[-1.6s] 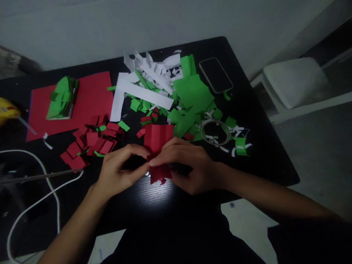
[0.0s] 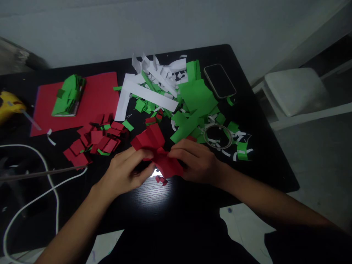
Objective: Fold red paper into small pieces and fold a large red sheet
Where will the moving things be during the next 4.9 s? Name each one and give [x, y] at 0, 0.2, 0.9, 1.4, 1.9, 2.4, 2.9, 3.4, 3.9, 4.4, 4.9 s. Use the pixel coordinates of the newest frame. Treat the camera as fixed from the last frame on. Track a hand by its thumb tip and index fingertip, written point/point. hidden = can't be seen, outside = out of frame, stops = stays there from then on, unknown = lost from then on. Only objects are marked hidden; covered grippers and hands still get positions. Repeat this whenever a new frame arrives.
creased red paper piece: [158, 153] [158, 153] [159, 158] [159, 158] [158, 158] [157, 163] [157, 158] [155, 157] [153, 148] [159, 151] [167, 157]
left hand: [152, 161]/[153, 159] [151, 162]/[151, 159] [151, 165]/[154, 162] [152, 169]/[153, 163] [151, 156]/[153, 162] [155, 161]/[159, 161] [153, 152]/[131, 116] [154, 153]/[145, 145] [154, 150]/[139, 138] [147, 149]/[143, 135] [159, 161]/[155, 140]
right hand: [171, 159]/[167, 159] [171, 160]/[169, 160] [169, 166]/[164, 167] [170, 163]/[165, 165] [167, 164]/[165, 166] [166, 169]/[164, 171] [166, 164]/[163, 167] [168, 164]/[158, 161] [156, 174]/[160, 139] [168, 154]/[163, 139] [167, 151]/[170, 143]

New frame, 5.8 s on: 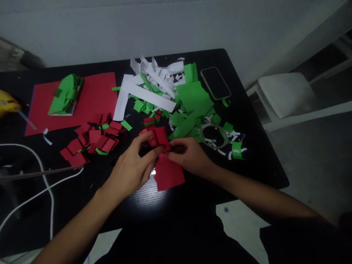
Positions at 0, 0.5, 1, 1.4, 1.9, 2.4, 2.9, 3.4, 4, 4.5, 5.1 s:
creased red paper piece: [166, 161] [164, 158] [164, 158] [163, 156] [163, 154] [163, 153] [164, 155] [164, 156] [162, 154] [162, 154] [164, 158]
left hand: [152, 157]/[164, 147] [153, 154]/[159, 150] [148, 156]/[159, 151] [151, 155]/[159, 153] [154, 157]/[163, 149] [152, 159]/[159, 155] [152, 159]/[156, 158] [152, 160]/[154, 160] [152, 158]/[158, 153] stops
right hand: [165, 154]/[163, 154] [166, 152]/[162, 146] [163, 153]/[164, 145] [163, 158]/[163, 145] [163, 156]/[164, 145] [163, 155]/[160, 146] [163, 155]/[161, 144] [162, 155]/[162, 144] [163, 155]/[162, 144] [160, 155]/[159, 147] [163, 150]/[160, 146]

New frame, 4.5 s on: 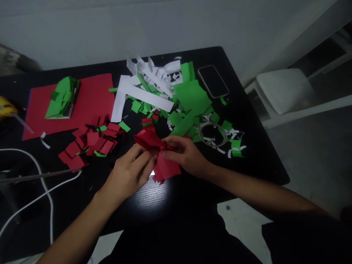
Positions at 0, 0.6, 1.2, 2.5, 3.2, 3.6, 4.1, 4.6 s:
creased red paper piece: [161, 154] [163, 159] [165, 159] [164, 161] stops
left hand: [152, 158]/[158, 153] [152, 159]/[159, 154] [151, 161]/[158, 157] [153, 154]/[153, 156] [158, 157]/[156, 160] [156, 159]/[154, 163] [156, 155]/[152, 160] [156, 155]/[152, 159]

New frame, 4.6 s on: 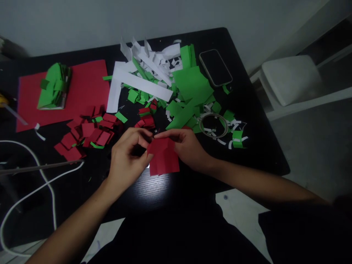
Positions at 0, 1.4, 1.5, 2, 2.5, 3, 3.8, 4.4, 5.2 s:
left hand: [154, 147]/[150, 151] [156, 147]/[157, 141] [156, 146]/[157, 141] [155, 146]/[154, 136] [151, 148]/[155, 139] [151, 146]/[152, 140] [139, 149]/[147, 136] [150, 143]/[152, 141] [152, 148]/[150, 145]

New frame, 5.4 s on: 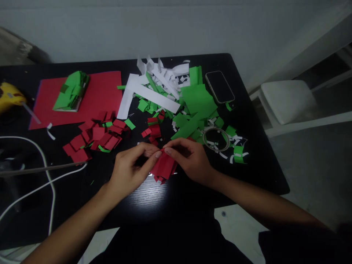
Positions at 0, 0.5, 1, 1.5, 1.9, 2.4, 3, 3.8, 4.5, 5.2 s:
left hand: [159, 155]/[159, 154] [161, 156]/[161, 156] [157, 152]/[156, 154] [156, 150]/[156, 152] [155, 149]/[156, 149] [156, 149]/[156, 148] [157, 151]/[158, 149] [159, 153]/[158, 151] [160, 154]/[160, 152] [156, 149]/[156, 151]

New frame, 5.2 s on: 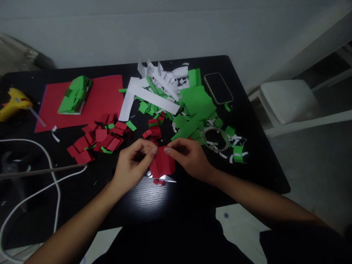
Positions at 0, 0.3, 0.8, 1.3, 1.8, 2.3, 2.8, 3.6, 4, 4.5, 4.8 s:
creased red paper piece: [162, 162] [162, 163] [163, 161] [163, 165] [162, 165] [162, 165] [161, 161] [161, 149] [161, 149] [160, 146] [160, 145]
left hand: [157, 149]/[156, 151] [159, 151]/[158, 153] [157, 149]/[157, 151] [158, 151]/[158, 153] [158, 152]/[158, 154] [158, 152]/[157, 154] [155, 148]/[154, 150] [153, 143]/[151, 145] [152, 143]/[150, 146] [149, 140]/[148, 141] [149, 140]/[148, 140]
right hand: [164, 150]/[165, 151] [164, 151]/[165, 151] [165, 148]/[166, 150] [163, 151]/[163, 153] [162, 154]/[161, 155] [161, 156]/[162, 158] [161, 156]/[162, 158] [168, 145]/[170, 140] [168, 145]/[169, 139] [165, 147]/[166, 145] [165, 147]/[167, 144]

